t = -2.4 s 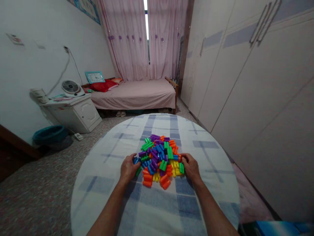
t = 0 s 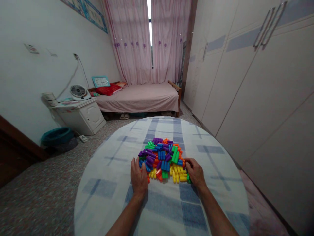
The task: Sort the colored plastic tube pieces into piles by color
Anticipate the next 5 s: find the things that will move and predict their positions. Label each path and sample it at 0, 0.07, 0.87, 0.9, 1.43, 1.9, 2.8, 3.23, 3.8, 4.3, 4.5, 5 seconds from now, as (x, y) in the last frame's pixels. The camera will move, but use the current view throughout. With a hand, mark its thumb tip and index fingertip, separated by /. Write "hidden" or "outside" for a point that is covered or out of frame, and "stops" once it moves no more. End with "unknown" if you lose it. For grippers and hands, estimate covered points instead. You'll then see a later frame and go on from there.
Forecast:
heap of multicolored tube pieces: (162, 160) (163, 160) (158, 161) (158, 161) (155, 160) stops
left hand: (143, 163)/(139, 157) (144, 162)/(140, 155) (136, 158)/(137, 153) stops
right hand: (187, 162)/(183, 161) (187, 162)/(183, 161) (175, 159)/(177, 151) (174, 159)/(177, 151) (166, 155)/(170, 148) unknown

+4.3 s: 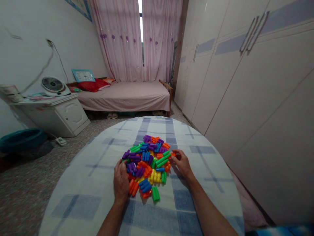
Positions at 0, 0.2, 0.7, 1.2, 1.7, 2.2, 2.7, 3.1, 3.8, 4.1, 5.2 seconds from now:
orange tube piece: (173, 155) (173, 154) (167, 154) (157, 157) (155, 161) (171, 151) (187, 152) stops
orange tube piece: hidden hidden hidden hidden hidden hidden hidden hidden hidden (168, 162) (194, 148)
left hand: (123, 165)/(127, 161) (125, 166)/(128, 160) (125, 167)/(127, 160) (146, 174)/(142, 162) (145, 173)/(142, 165) (142, 171)/(141, 163) (141, 171)/(139, 162) (122, 167)/(124, 161) stops
right hand: (172, 156)/(172, 151) (173, 154)/(174, 151) (172, 156)/(172, 150) (162, 161)/(163, 155) (161, 163)/(161, 159) (175, 153)/(174, 150) (189, 154)/(189, 153) (172, 157)/(169, 153) (167, 161)/(163, 159) (171, 158)/(168, 153) (190, 155)/(190, 148)

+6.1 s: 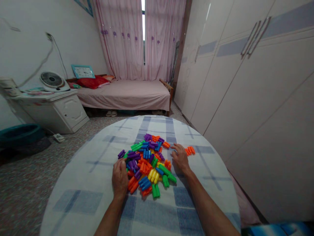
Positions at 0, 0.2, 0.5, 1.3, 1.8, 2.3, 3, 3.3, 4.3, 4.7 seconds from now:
orange tube piece: (166, 145) (166, 145) (165, 146) (195, 147) (190, 147) (195, 148) stops
orange tube piece: (168, 165) (168, 165) (168, 165) (168, 165) (168, 165) (168, 165) (168, 165) (168, 163) (192, 153) (192, 154)
right hand: (174, 152)/(170, 148) (169, 151)/(165, 144) (166, 149)/(164, 144) (194, 150)/(195, 146) (187, 150)/(191, 144) (192, 149)/(196, 145) (171, 156)/(169, 153) (170, 168)/(168, 164) (194, 152)/(194, 148) (181, 151)/(179, 147)

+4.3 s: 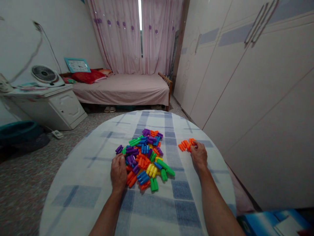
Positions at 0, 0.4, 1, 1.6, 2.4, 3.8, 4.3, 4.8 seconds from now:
orange tube piece: hidden hidden hidden (156, 151) (185, 138) (189, 141) stops
orange tube piece: hidden hidden hidden hidden (157, 145) (158, 145) (177, 140) (199, 146)
purple tube piece: (160, 152) (160, 152) (161, 149) (162, 146) (165, 149) stops
right hand: (193, 146)/(193, 142) (180, 145)/(178, 141) (161, 154)/(158, 150) (156, 157)/(156, 150) (187, 142)/(187, 138) (159, 148)/(160, 143) (178, 143)/(181, 139) (195, 145)/(198, 144)

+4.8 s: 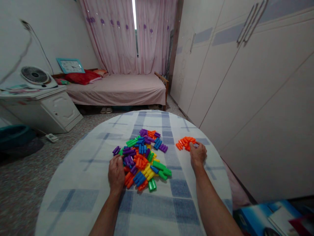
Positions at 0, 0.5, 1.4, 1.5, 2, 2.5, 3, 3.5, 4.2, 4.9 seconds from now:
purple tube piece: (163, 148) (163, 148) (163, 148) (163, 148) (163, 148) (160, 154) (162, 152) (164, 151) (131, 152) (100, 153)
purple tube piece: (116, 150) (116, 150) (116, 150) (116, 150) (116, 150) (116, 150) (116, 150) (116, 150) (117, 150) (103, 155)
left hand: (120, 158)/(124, 156) (120, 158)/(125, 156) (120, 158)/(125, 156) (120, 158)/(125, 156) (120, 158)/(125, 156) (128, 161)/(131, 155) (164, 154)/(163, 152) (163, 153)/(165, 145) (120, 151)/(118, 145) (104, 155)/(104, 149)
right hand: (192, 143)/(195, 142) (190, 145)/(193, 142) (164, 152)/(165, 145) (164, 153)/(164, 145) (164, 150)/(163, 147) (167, 146)/(162, 148) (168, 146)/(163, 147) (167, 146)/(164, 147) stops

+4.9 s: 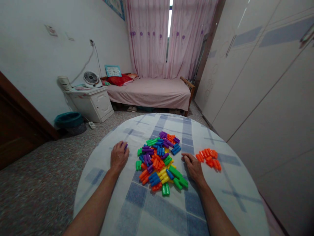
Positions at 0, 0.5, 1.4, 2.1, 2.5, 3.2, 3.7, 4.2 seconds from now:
purple tube piece: hidden (147, 150) (139, 151) (115, 151) stops
purple tube piece: hidden (146, 159) (146, 159) (146, 159) (146, 158) (123, 153) stops
left hand: (127, 148)/(128, 143) (134, 147)/(134, 142) (142, 150)/(142, 146) (117, 149)/(117, 146) (149, 161)/(148, 153) (129, 153)/(126, 145) (138, 150)/(140, 147) (143, 148)/(143, 147)

